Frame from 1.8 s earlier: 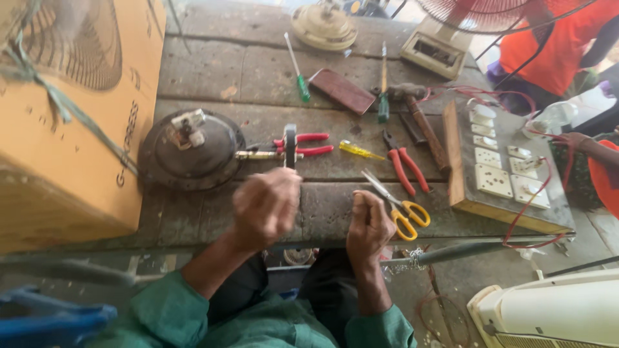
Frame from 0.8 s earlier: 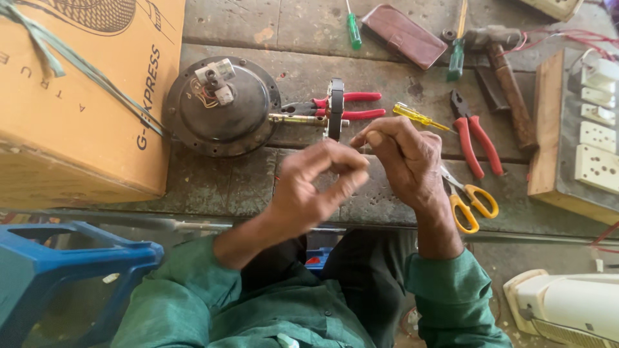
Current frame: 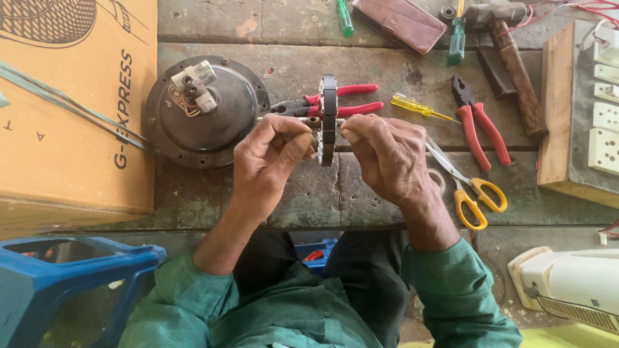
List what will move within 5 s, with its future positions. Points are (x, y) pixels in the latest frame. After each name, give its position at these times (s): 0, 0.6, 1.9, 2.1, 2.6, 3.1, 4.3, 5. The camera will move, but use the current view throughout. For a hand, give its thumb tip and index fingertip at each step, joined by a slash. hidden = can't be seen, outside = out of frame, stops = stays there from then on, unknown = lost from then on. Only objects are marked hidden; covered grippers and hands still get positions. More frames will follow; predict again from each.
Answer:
thin copper winding wire: (340, 126) (342, 125) (367, 115) (368, 115) (371, 116) (372, 114) hidden hidden
left hand: (307, 142)/(306, 132) (311, 128)/(310, 124) (310, 126)/(308, 120) (309, 128)/(310, 120) (310, 127)/(304, 116) (301, 128)/(300, 114) (311, 169)/(297, 159) (303, 188)/(298, 186)
right hand: (344, 130)/(351, 124) (353, 120)/(355, 117) (391, 112)/(391, 115) (394, 111)/(395, 116) (400, 110)/(401, 114) (408, 108)/(408, 112) (409, 111)/(409, 122) (404, 131)/(408, 140)

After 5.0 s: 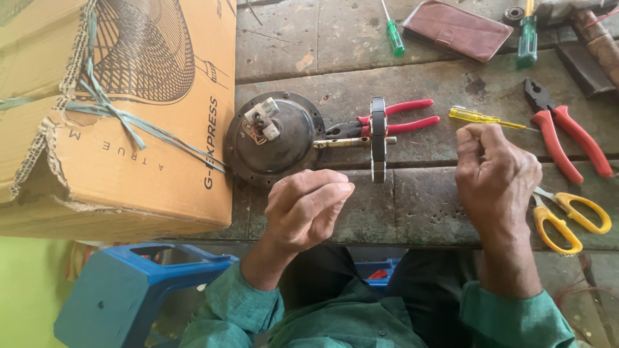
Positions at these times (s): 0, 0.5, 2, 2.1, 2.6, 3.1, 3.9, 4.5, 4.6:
thin copper winding wire: hidden hidden (394, 180) (398, 162) (395, 156) (391, 149) (388, 134) (400, 133) (404, 133)
left hand: (353, 190)/(345, 187) (345, 195)/(334, 186) (408, 218)/(410, 200) (406, 199)/(412, 178) (417, 183)/(421, 153) (383, 169)/(385, 162) (355, 141)/(357, 140) stops
right hand: (463, 131)/(469, 139) (458, 164)/(466, 169) (399, 152)/(407, 131) (400, 151)/(401, 143) (471, 178)/(467, 168) (400, 146)/(399, 138) (399, 135)/(398, 128) (417, 134)/(408, 132) (427, 132)/(417, 131)

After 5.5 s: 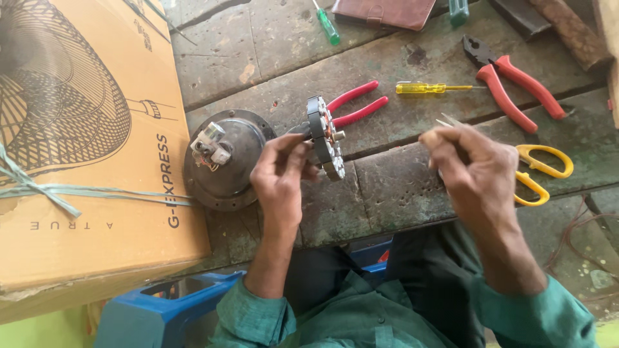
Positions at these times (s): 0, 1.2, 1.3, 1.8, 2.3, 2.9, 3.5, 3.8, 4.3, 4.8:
thin copper winding wire: (387, 138) (337, 132) (339, 133) (359, 128) (383, 131) (364, 135) (343, 140) (344, 141) (345, 133) (369, 127)
left hand: (302, 146)/(301, 137) (307, 148)/(308, 146) (309, 146)/(309, 144) (316, 145)/(317, 141) (313, 143)/(314, 139) (382, 183)/(381, 162) (316, 157)/(320, 154) (311, 155)/(315, 152) (312, 147)/(315, 146) (318, 144)/(321, 141)
right hand: (432, 140)/(428, 135) (344, 135)/(343, 124) (343, 134)/(344, 126) (378, 125)/(374, 120) (419, 130)/(419, 126) (420, 193)/(424, 182) (351, 143)/(350, 129) (348, 142)/(349, 129) (351, 135)/(353, 128) (397, 123)/(392, 121)

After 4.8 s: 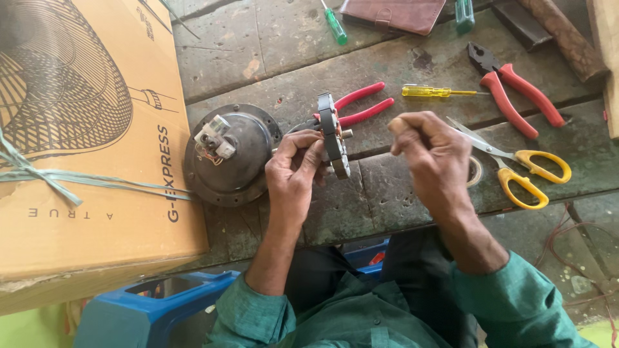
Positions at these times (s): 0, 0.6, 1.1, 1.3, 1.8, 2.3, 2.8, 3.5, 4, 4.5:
thin copper winding wire: (370, 129) (363, 142) (356, 155) (353, 160) (347, 136) (347, 134) (368, 132) (372, 137) (372, 143) (377, 143)
left hand: (319, 143)/(322, 141) (312, 143)/(315, 136) (393, 195)/(394, 176) (370, 191)/(370, 181) (312, 151)/(315, 149) (312, 146)/(315, 145) stops
right hand: (398, 125)/(393, 123) (446, 156)/(446, 152) (418, 164)/(417, 158) (364, 153)/(363, 147) (355, 137)/(356, 128) (355, 132)/(354, 128) (392, 127)/(388, 126) (399, 140)/(398, 136) (398, 150)/(401, 146) (408, 149)/(410, 145)

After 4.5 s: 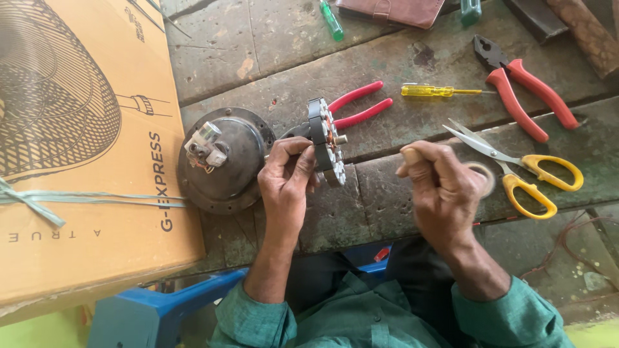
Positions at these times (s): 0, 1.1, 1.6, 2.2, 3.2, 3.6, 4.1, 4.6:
thin copper winding wire: (375, 148) hidden (336, 146) (339, 140) hidden hidden (336, 149) (336, 141)
left hand: (311, 149)/(313, 148) (384, 204)/(383, 186) (301, 161)/(306, 156) (304, 149)/(307, 148) (297, 157)/(291, 143) (386, 214)/(387, 198) (301, 164)/(307, 160) (302, 150)/(307, 146)
right hand: (408, 155)/(410, 149) (415, 200)/(415, 195) (340, 148)/(343, 139) (346, 138)/(347, 131) (444, 198)/(444, 189) (395, 192)/(389, 182) (341, 154)/(342, 145) (344, 144)/(342, 135)

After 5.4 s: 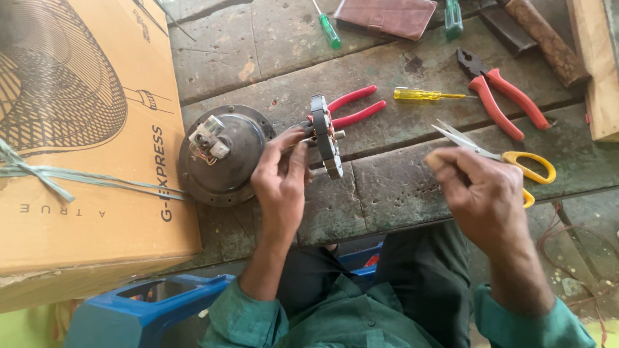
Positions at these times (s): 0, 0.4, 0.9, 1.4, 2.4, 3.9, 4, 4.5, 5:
thin copper winding wire: hidden hidden (335, 139) (336, 141) hidden (337, 137) (337, 136) (351, 131) (388, 144)
left hand: (302, 146)/(299, 133) (394, 206)/(394, 188) (304, 153)/(308, 151) (305, 148)/(308, 149) (306, 143)/(306, 139) (302, 149)/(304, 150) (303, 147)/(305, 147) stops
right hand: (433, 162)/(434, 155) (411, 180)/(405, 171) (339, 144)/(342, 135) (340, 145)/(338, 135) (435, 166)/(441, 160) (343, 135)/(343, 129) (340, 136)/(341, 129) (364, 126)/(365, 125) (437, 144)/(441, 142)

